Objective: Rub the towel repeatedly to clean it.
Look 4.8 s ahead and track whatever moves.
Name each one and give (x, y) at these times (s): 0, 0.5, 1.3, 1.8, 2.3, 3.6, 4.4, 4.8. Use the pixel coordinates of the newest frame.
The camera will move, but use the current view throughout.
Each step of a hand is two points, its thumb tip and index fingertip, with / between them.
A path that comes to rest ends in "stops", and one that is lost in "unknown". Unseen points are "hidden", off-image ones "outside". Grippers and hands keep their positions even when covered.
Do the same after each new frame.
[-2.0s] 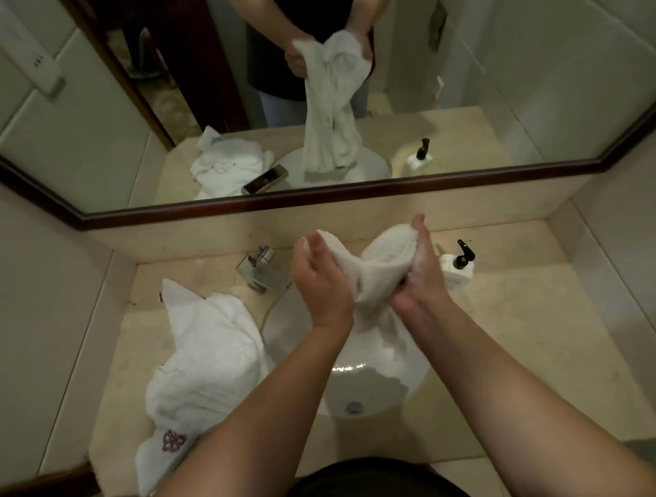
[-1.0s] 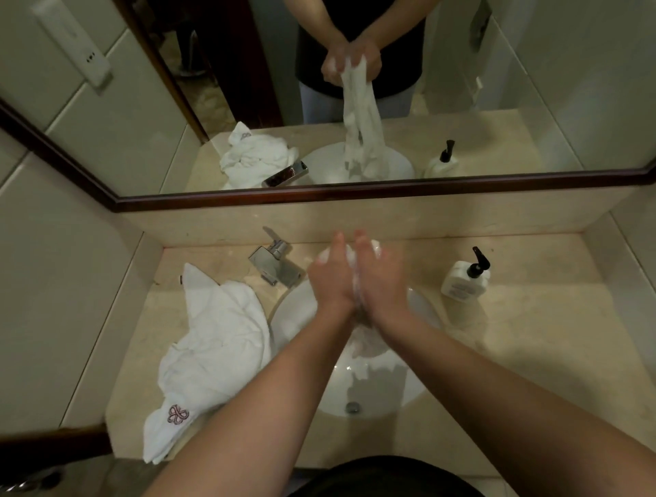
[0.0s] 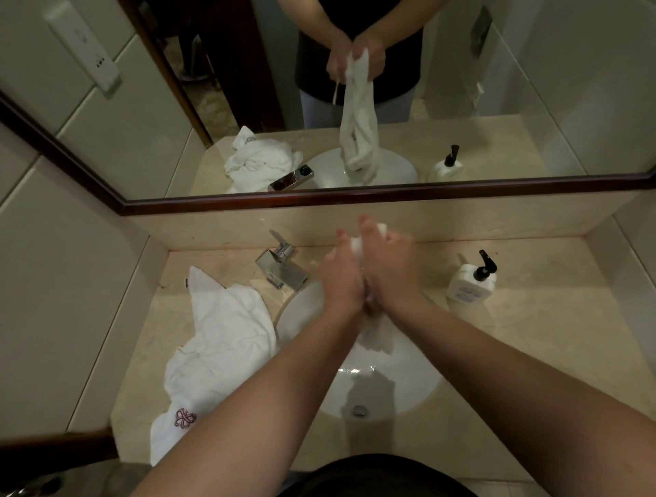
wet white hand towel: (369, 302) (358, 313) (369, 314) (380, 301) (361, 322) (361, 288) (351, 314) (375, 297)
left hand: (343, 226)/(373, 248) (333, 216)/(362, 243) (342, 222)/(369, 246) (348, 218)/(383, 249) (326, 203)/(368, 244) (317, 197)/(357, 233) (311, 204)/(346, 252) (336, 207)/(372, 258)
right hand: (362, 217)/(357, 254) (356, 219)/(355, 263) (368, 213)/(359, 252) (371, 198)/(370, 247) (354, 212)/(358, 262) (357, 181)/(358, 236) (362, 216)/(357, 272) (384, 197)/(376, 250)

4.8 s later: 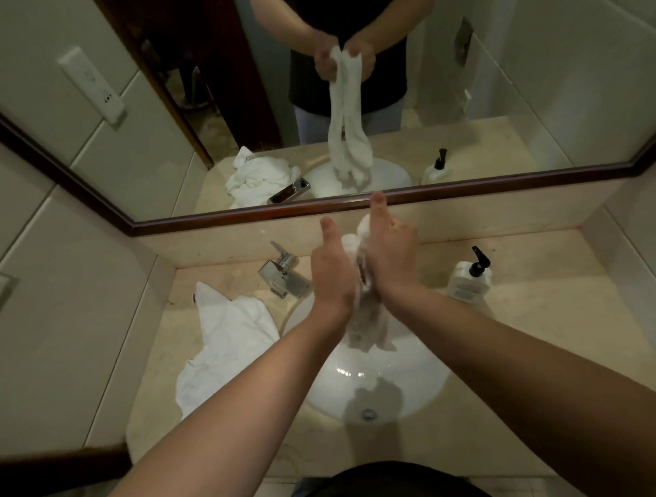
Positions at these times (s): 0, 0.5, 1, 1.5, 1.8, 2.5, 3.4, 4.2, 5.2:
wet white hand towel: (366, 292) (345, 315) (355, 330) (374, 305) (369, 335) (354, 340) (360, 338) (356, 339) (356, 310)
left hand: (324, 210)/(362, 257) (300, 205)/(340, 238) (299, 216)/(344, 252) (325, 233)/(365, 257) (313, 263)/(329, 279) (321, 326)/(309, 320) (329, 335)/(321, 330) (334, 331)/(331, 339) (285, 267)/(306, 281)
right hand: (366, 198)/(363, 248) (348, 214)/(353, 267) (358, 210)/(355, 261) (374, 215)/(372, 265) (378, 262)/(384, 287) (393, 324)/(396, 313) (382, 323)/(401, 330) (373, 333)/(380, 340) (391, 276)/(393, 280)

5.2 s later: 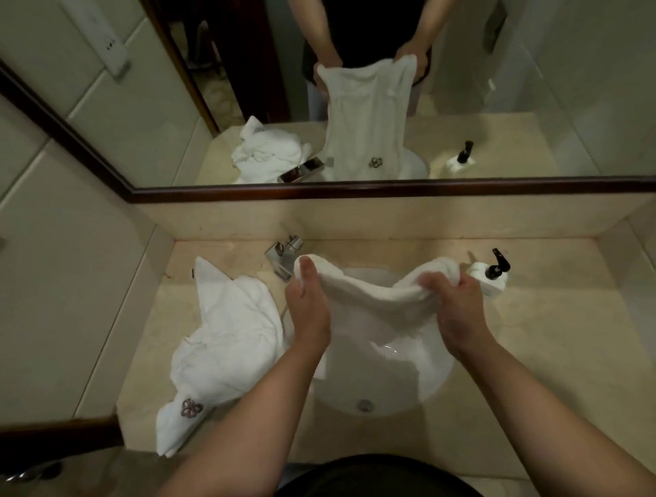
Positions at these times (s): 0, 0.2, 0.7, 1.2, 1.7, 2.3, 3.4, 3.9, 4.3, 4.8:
wet white hand towel: (377, 307) (387, 297) (384, 280) (385, 280) (386, 294) (352, 309) (296, 314) (309, 330) (288, 323) (300, 325)
left hand: (304, 255)/(325, 272) (317, 225)/(348, 230) (353, 201)/(376, 222) (357, 213)/(384, 249) (352, 203)/(379, 249) (324, 196)/(352, 244) (284, 197)/(314, 250) (288, 206)/(319, 262) (280, 201)/(301, 258) (288, 202)/(309, 262)
right hand: (417, 275)/(419, 279) (417, 236)/(421, 243) (399, 205)/(387, 248) (386, 208)/(376, 252) (388, 204)/(383, 260) (369, 200)/(349, 252) (330, 210)/(307, 263) (360, 215)/(325, 267) (333, 215)/(305, 270) (335, 219)/(320, 259)

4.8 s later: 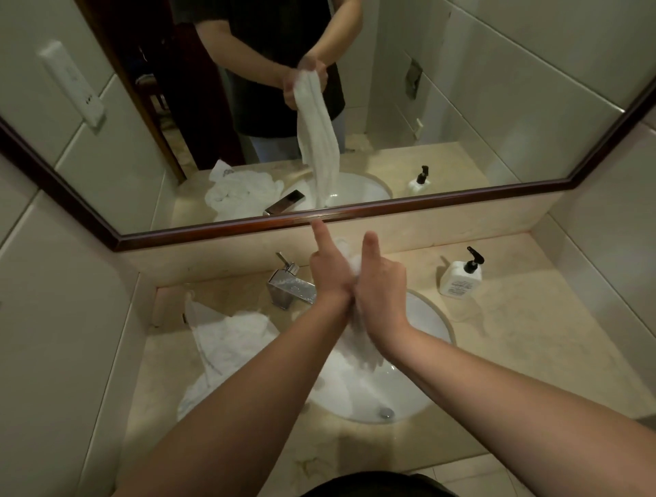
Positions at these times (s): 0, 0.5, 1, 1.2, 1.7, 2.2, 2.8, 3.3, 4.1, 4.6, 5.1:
wet white hand towel: (357, 323) (368, 325) (381, 323) (368, 325) (379, 323) (386, 326) (375, 346) (367, 342) (368, 344) (387, 331) (403, 302)
left hand: (329, 218)/(354, 267) (341, 215)/(364, 263) (351, 218)/(376, 270) (336, 216)/(366, 263) (350, 219)/(378, 263) (346, 267)/(344, 286) (357, 325)/(340, 332) (350, 351)/(334, 350) (355, 337)/(344, 348) (346, 303)/(340, 308) (351, 257)/(353, 271)
right hand: (372, 227)/(364, 262) (395, 217)/(369, 250) (390, 228)/(376, 236) (385, 218)/(365, 258) (398, 221)/(380, 258) (411, 264)/(406, 297) (389, 321)/(393, 326) (382, 340)/(388, 336) (381, 337)/(387, 338) (432, 294)/(421, 314) (439, 259)/(434, 265)

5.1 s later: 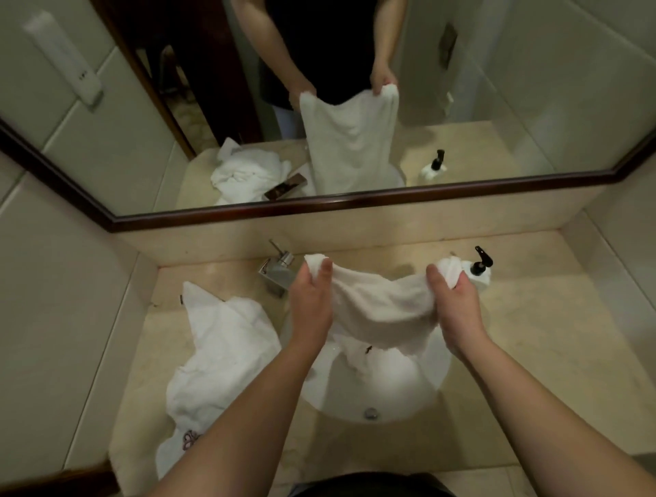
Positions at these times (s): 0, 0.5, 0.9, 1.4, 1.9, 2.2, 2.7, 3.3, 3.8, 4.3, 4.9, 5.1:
wet white hand towel: (381, 309) (393, 291) (377, 277) (381, 277) (386, 275) (377, 278) (377, 293) (383, 300) (403, 307) (389, 303) (388, 295) (379, 301)
left hand: (327, 257)/(331, 271) (361, 223)/(377, 241) (346, 230)/(358, 242) (348, 237)/(373, 258) (359, 230)/(385, 254) (344, 221)/(371, 251) (343, 214)/(373, 243) (348, 208)/(377, 237) (367, 216)/(396, 254) (357, 210)/(382, 251) (355, 211)/(380, 247) (348, 215)/(372, 248)
right hand: (428, 265)/(424, 270) (417, 210)/(403, 233) (388, 240)/(378, 263) (390, 238)/(376, 264) (393, 219)/(381, 259) (384, 222)/(374, 265) (386, 212)/(374, 252) (391, 214)/(382, 257) (400, 202)/(391, 239) (395, 210)/(381, 253) (394, 200)/(380, 250) (385, 217)/(374, 263)

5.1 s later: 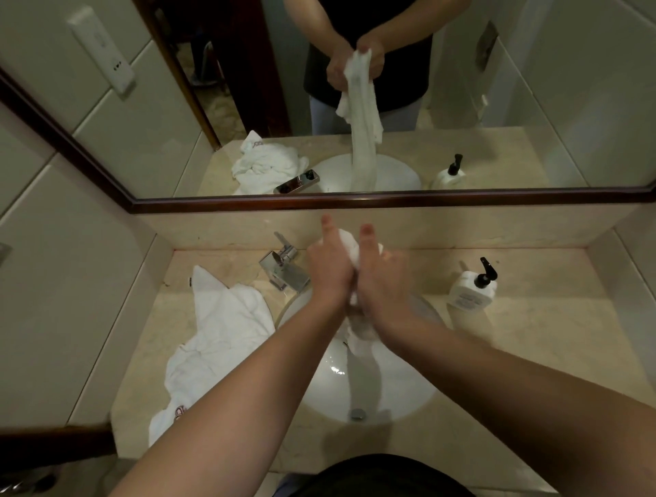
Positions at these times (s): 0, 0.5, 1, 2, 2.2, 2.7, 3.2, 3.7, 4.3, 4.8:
wet white hand towel: (356, 302) (373, 321) (365, 324) (374, 331) (369, 286) (352, 338) (351, 341) (354, 339) (357, 336) (359, 318)
left hand: (334, 213)/(357, 249) (340, 216)/(366, 255) (326, 224)/(360, 259) (344, 239)/(364, 262) (341, 246)/(368, 283) (334, 273)/(337, 293) (345, 337)/(325, 324) (340, 340)/(326, 335) (337, 327)/(327, 335) (326, 285)/(319, 292)
right hand: (369, 218)/(355, 264) (387, 208)/(366, 251) (381, 218)/(362, 260) (391, 232)/(369, 267) (380, 248)/(361, 287) (372, 289)/(373, 305) (366, 350)/(372, 333) (364, 341)/(379, 345) (386, 336)/(383, 347) (406, 296)/(402, 303)

